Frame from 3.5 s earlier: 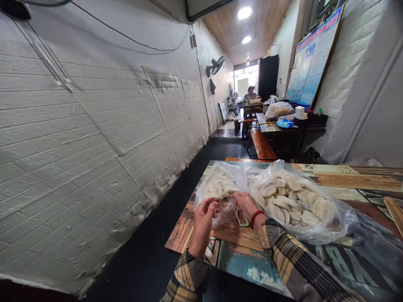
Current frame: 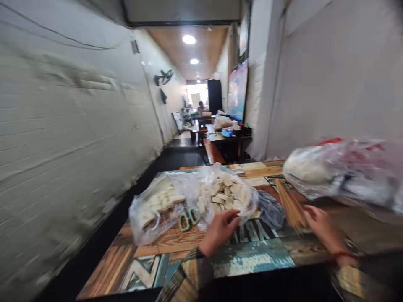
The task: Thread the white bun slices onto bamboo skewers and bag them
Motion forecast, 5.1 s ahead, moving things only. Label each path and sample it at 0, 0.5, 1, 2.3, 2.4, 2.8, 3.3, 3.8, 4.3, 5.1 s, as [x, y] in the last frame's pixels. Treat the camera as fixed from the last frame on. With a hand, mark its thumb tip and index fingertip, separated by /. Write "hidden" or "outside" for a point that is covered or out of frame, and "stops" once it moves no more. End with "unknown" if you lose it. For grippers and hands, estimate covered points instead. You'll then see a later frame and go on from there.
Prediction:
bamboo skewer: hidden hidden [306, 207] [235, 212] [237, 211] [236, 211] [231, 213] [225, 214] stops
white bun slice: hidden hidden hidden hidden hidden [214, 210] [216, 201] [217, 199] stops
left hand: [239, 218]/[241, 214] [228, 205]/[232, 205] [223, 199]/[226, 196] [213, 208]/[215, 200] [213, 209]/[216, 200] [215, 212]/[215, 205] [215, 198]/[212, 195] [215, 198]/[213, 197] [216, 199]/[215, 197] [219, 201]/[218, 197]

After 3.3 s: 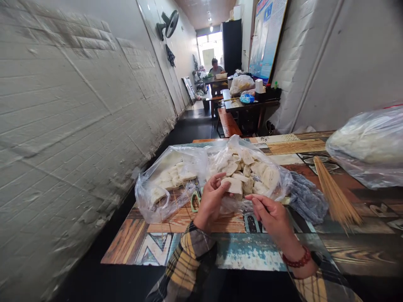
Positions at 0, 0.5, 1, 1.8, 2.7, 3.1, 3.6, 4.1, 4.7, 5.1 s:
bamboo skewer: [251, 200] [243, 200] [243, 198] [244, 198] [246, 203] [246, 205] [248, 207] stops
white bun slice: [232, 185] [233, 182] [234, 183] [237, 183] [240, 188] [238, 189] [241, 193] [242, 194] stops
left hand: [231, 182]/[227, 176] [230, 181]/[228, 178] [231, 183]/[230, 178] [237, 186]/[234, 180] [237, 186]/[239, 181] [232, 186]/[236, 180] [229, 186]/[237, 183] [232, 189]/[239, 186] [235, 190]/[241, 188] [236, 191]/[243, 189]
right hand: [252, 200]/[243, 198] [245, 207]/[236, 198] [246, 206]/[238, 195] [246, 203]/[238, 197] [245, 204]/[242, 208] [247, 210]/[243, 210] [248, 211]/[244, 212] stops

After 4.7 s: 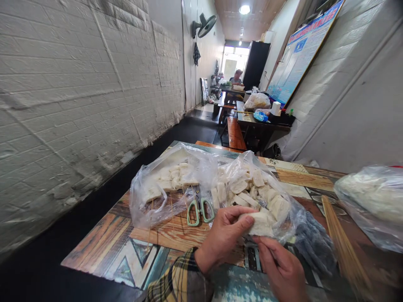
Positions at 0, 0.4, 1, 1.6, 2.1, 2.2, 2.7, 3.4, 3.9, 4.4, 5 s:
bamboo skewer: [259, 240] [259, 240] [257, 235] [263, 230] [289, 222] [291, 223] [283, 223] [252, 237] [252, 235] stops
white bun slice: [258, 224] [258, 225] [254, 219] [261, 216] [289, 209] [291, 210] [283, 210] [249, 224] stops
white bun slice: hidden hidden hidden hidden hidden hidden [247, 198] [237, 193] [238, 194] [240, 196] [239, 198]
left hand: [256, 219]/[259, 216] [257, 220]/[261, 218] [254, 213]/[256, 211] [251, 208]/[251, 201] [238, 200]/[243, 192] [237, 201]/[243, 193] [244, 199]/[241, 197] [239, 194]/[234, 188] [240, 197]/[235, 189] [236, 194]/[235, 189] [240, 198]/[239, 192]
right hand: [260, 245]/[251, 243] [260, 244]/[251, 245] [257, 238]/[248, 241] [266, 232]/[256, 230] [291, 223]/[277, 215] [292, 223]/[276, 216] [285, 226]/[273, 220] [252, 241]/[246, 244] [252, 238]/[245, 240] stops

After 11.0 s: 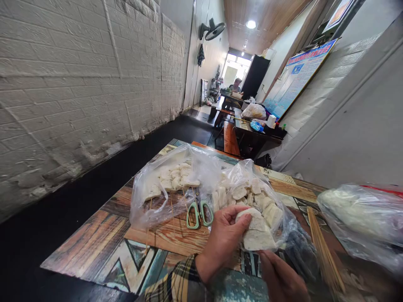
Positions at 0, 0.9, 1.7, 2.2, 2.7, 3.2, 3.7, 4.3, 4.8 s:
bamboo skewer: [261, 253] [272, 241] [294, 278] [289, 272] [284, 266] [298, 263] [307, 238] [294, 214] [292, 215]
white bun slice: [259, 241] [271, 226] [303, 266] [299, 260] [290, 256] [295, 249] [306, 226] [292, 204] [290, 205]
white bun slice: [253, 221] [270, 204] [301, 238] [296, 233] [288, 232] [292, 229] [304, 208] [291, 189] [289, 190]
small white bun slice: hidden hidden hidden hidden hidden hidden [250, 210] [251, 205] [243, 218]
left hand: [254, 214]/[254, 210] [262, 201]/[255, 195] [341, 251]/[307, 226] [322, 237]/[304, 231] [310, 235]/[294, 232] [268, 207]/[257, 202] [250, 214]/[252, 207] [251, 205]/[252, 201] [246, 226]/[249, 213]
right hand: [260, 259]/[256, 256] [275, 241]/[258, 241] [309, 291]/[274, 275] [299, 288]/[271, 266] [294, 277]/[269, 263] [301, 266]/[284, 262] [312, 242]/[296, 240] [296, 216]/[286, 217] [295, 217]/[285, 218]

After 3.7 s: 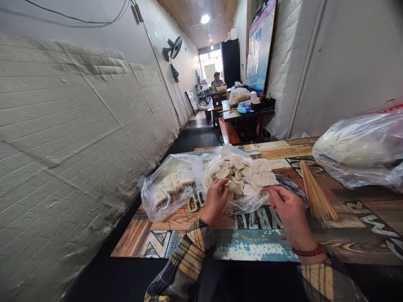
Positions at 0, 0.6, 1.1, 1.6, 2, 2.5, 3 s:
bamboo skewer: [268, 188] [260, 174] [260, 175] [259, 176] [258, 176] [261, 174] [263, 172]
white bun slice: [266, 180] [257, 167] [256, 169] [255, 169] [255, 170] [257, 167] [260, 165]
white bun slice: [261, 166] [254, 155] [252, 157] [251, 158] [251, 158] [254, 156] [256, 153]
small white bun slice: [229, 185] [229, 181] [230, 193] [226, 185] [225, 184] hidden hidden
left hand: [229, 187]/[231, 182] [228, 180]/[230, 178] [233, 198]/[234, 187] [228, 185]/[228, 181] [225, 185]/[228, 183] [233, 179]/[235, 179] [239, 175]/[237, 175]
right hand: [269, 189]/[264, 192] [260, 175]/[258, 179] [260, 176]/[257, 180] [258, 177]/[256, 181] [258, 177]/[256, 182] [261, 175]/[257, 179] [263, 172]/[257, 176]

